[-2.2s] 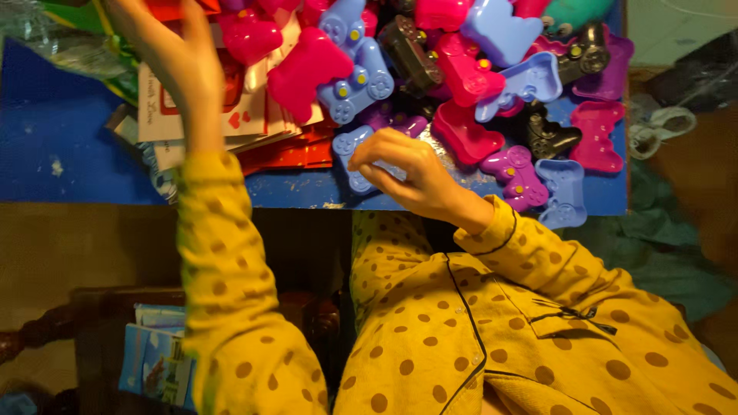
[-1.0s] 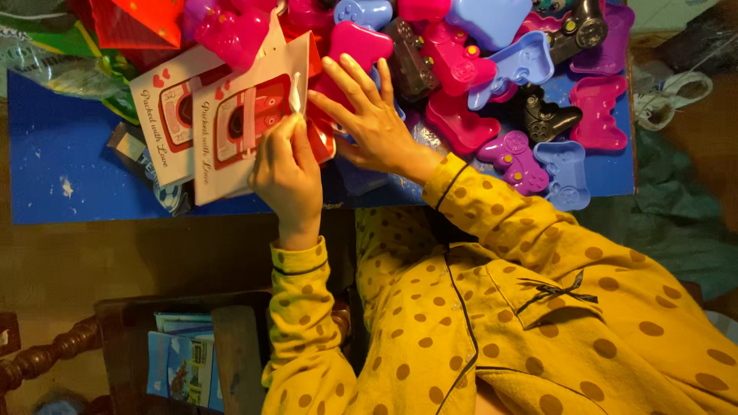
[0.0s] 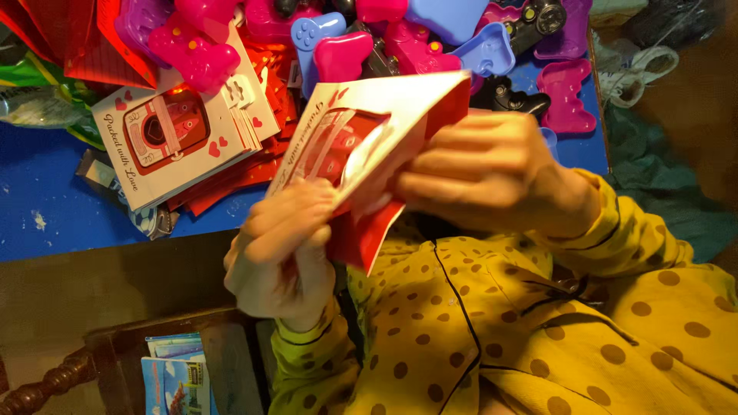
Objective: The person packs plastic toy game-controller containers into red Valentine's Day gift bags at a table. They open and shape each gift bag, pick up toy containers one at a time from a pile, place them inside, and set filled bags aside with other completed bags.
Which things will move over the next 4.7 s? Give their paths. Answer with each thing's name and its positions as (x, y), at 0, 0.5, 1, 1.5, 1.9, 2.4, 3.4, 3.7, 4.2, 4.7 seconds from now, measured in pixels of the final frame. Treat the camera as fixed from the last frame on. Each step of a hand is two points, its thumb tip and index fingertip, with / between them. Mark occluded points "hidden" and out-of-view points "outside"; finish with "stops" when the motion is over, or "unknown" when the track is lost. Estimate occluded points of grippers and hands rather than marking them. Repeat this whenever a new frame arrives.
red and white Valentine gift bag: (363, 156) (391, 96) (446, 91) (471, 106) (459, 140) (417, 166) (459, 230) (463, 243) (453, 243) (458, 257)
blue toy controller container: (444, 12) (444, 12) (444, 12) (444, 12) (444, 12) (444, 12) (444, 12) (444, 12) (444, 12) outside
left hand: (301, 225)/(290, 212) (379, 146)/(324, 122) (331, 130)/(322, 102) (458, 179)/(449, 83) (373, 104)/(411, 73) (334, 126)/(362, 82) (425, 207)/(449, 179) (410, 221)/(435, 185) (419, 230)/(443, 189) (422, 268)/(456, 199)
right hand: (406, 197)/(400, 177) (490, 82)/(480, 78) (561, 62)/(550, 76) (525, 157)/(485, 121) (450, 191)/(443, 184) (523, 192)/(502, 168) (483, 106)/(482, 96) (501, 74)/(501, 68) (450, 46)/(459, 23) (446, 33)/outside

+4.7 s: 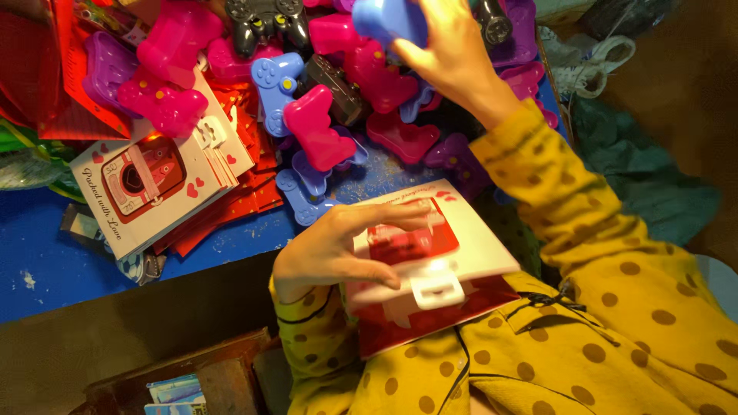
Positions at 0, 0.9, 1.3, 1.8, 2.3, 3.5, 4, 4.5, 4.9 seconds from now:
red and white Valentine gift bag: (429, 263) (426, 259) (426, 259) (426, 259) (426, 259) (427, 252) (423, 209) (437, 208) (442, 204)
blue toy controller container: (389, 21) (399, 132) (404, 134) (401, 137) (414, 145) (431, 121) (448, 244) (439, 221) (418, 213)
left hand: (395, 277)/(418, 208) (412, 183)/(382, 124) (427, 190)/(365, 111) (406, 179)/(352, 117) (403, 178)/(369, 131) (392, 318)/(399, 254) (368, 253)/(377, 216) (379, 242)/(385, 175) (383, 237)/(389, 170)
right hand: (396, 52)/outside (425, 155)/(421, 81) (424, 135)/(429, 87) (421, 166)/(433, 95) (427, 166)/(442, 114) (459, 136)/(463, 109) (500, 249)/(508, 192) (480, 215)/(457, 183) (439, 181)/(422, 163)

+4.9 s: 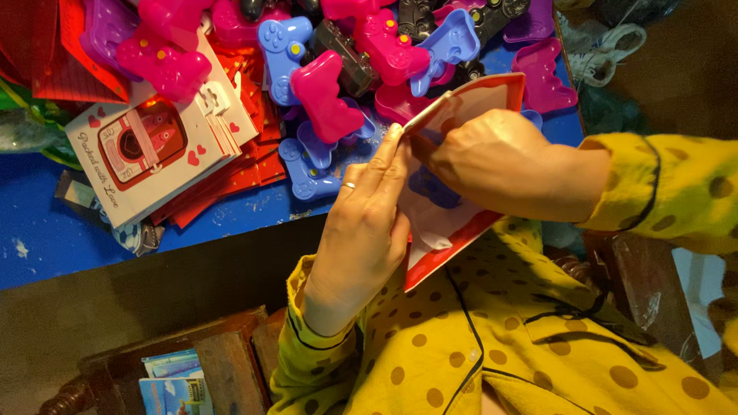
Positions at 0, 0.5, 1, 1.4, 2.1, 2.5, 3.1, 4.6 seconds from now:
red and white Valentine gift bag: (455, 179) (461, 173) (448, 170) (436, 192) (425, 183) (425, 183) (411, 177) (583, 83)
blue toy controller container: (434, 184) (427, 186) (410, 183) (419, 189) hidden hidden hidden hidden
left hand: (393, 211)/(404, 139) (392, 212)/(401, 144) (371, 191)/(374, 150) (396, 301)/(338, 175) (386, 210)/(380, 195) (380, 206)/(370, 193) (393, 198)/(380, 187) (629, 201)/(641, 149)
right hand: (451, 158)/(434, 139) (474, 177)/(476, 172) (551, 210)/(539, 56) (487, 180)/(470, 117) (476, 184)/(463, 161) (487, 163)/(485, 138) (482, 167)/(475, 152) (591, 87)/(586, 95)

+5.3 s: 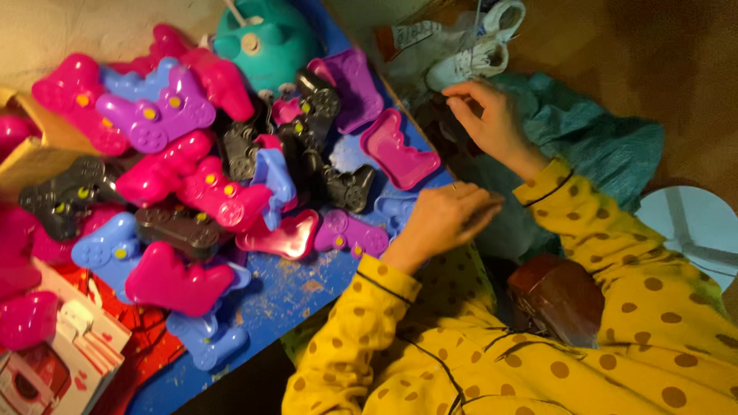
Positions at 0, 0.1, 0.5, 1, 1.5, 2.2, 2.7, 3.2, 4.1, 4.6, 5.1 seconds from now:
red and white Valentine gift bag: (52, 363) (52, 363) (52, 363) (52, 363) (52, 363) (34, 358) (2, 366) (115, 330) (231, 372) (322, 375) (311, 331)
blue controller half shell: (394, 210) (394, 210) (404, 243) (368, 209) (194, 190) (153, 186) stops
left hand: (494, 210)/(495, 199) (479, 202)/(475, 196) (390, 193)/(392, 186) (328, 229)/(325, 214) (272, 243)/(260, 232) (95, 313)/(68, 322) outside (147, 385)/(123, 368) outside outside/(186, 400) outside
right hand: (445, 101)/(443, 90) (425, 114)/(421, 107) (386, 217)/(389, 192) (397, 230)/(386, 210) (237, 207)/(207, 164) (207, 254)/(172, 229) (199, 300)/(153, 284) (177, 317)/(145, 323) (325, 409)/(291, 391) (332, 413)/(333, 370) (371, 379)/(339, 359)

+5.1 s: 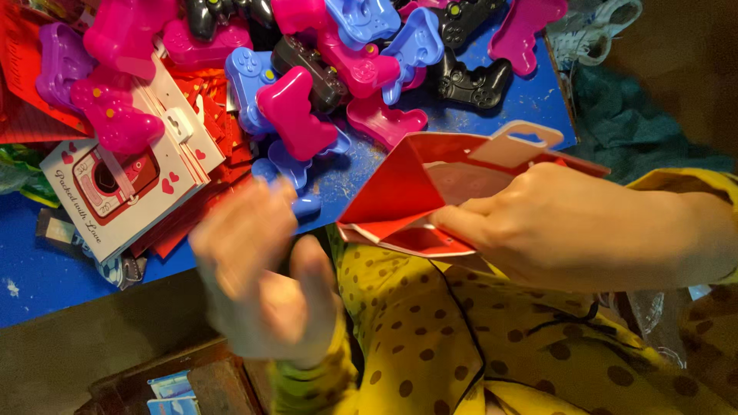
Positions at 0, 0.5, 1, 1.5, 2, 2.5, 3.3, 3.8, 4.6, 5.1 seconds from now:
red and white Valentine gift bag: (450, 196) (386, 158) (379, 127) (355, 101) (395, 115) (363, 195) (380, 258) (399, 269) (423, 227) (433, 237)
purple controller lid with yellow buttons: (431, 179) (431, 179) (431, 179) (431, 179) (431, 179) (431, 179) (431, 179) (426, 152) (449, 136) (436, 128)
left hand: (335, 233)/(291, 209) (393, 229)/(299, 202) (311, 195)/(299, 158) (398, 225)/(303, 139) (296, 160)/(315, 98) (212, 207)/(220, 123) (306, 230)/(318, 205) (373, 251)/(378, 230) (382, 209)/(388, 186) (408, 224)/(417, 205)
right hand: (495, 252)/(466, 229) (449, 238)/(451, 224) (460, 99)/(446, 118) (450, 179)/(420, 150) (387, 131)/(372, 111) (433, 235)/(399, 202) (447, 136)/(445, 113) (443, 179)/(435, 128) (466, 159)/(455, 115) (341, 52)/(326, 16)

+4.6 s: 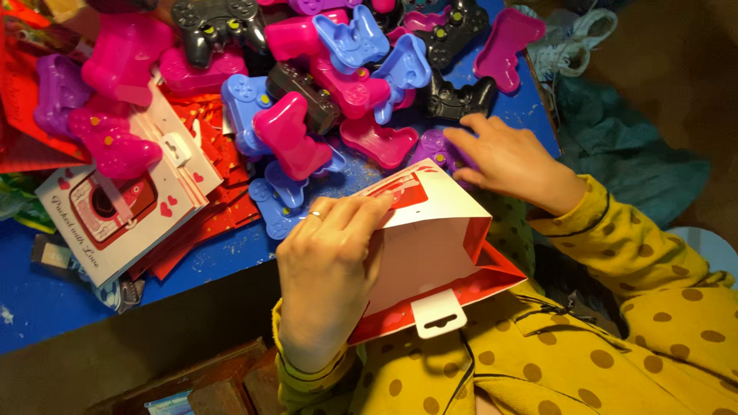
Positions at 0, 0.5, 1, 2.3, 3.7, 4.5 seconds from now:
red and white Valentine gift bag: (421, 248) (431, 255) (429, 265) (423, 260) stops
pink toy controller container: (297, 37) (297, 37) hidden (380, 160) (361, 173) (363, 174)
left hand: (380, 230)/(385, 208) (405, 243)/(413, 224) (411, 283)/(394, 204) (394, 194)/(366, 152) (386, 201)/(349, 165) (384, 189)/(342, 153)
right hand: (458, 174)/(446, 132) (335, 76)/(321, 45) unknown

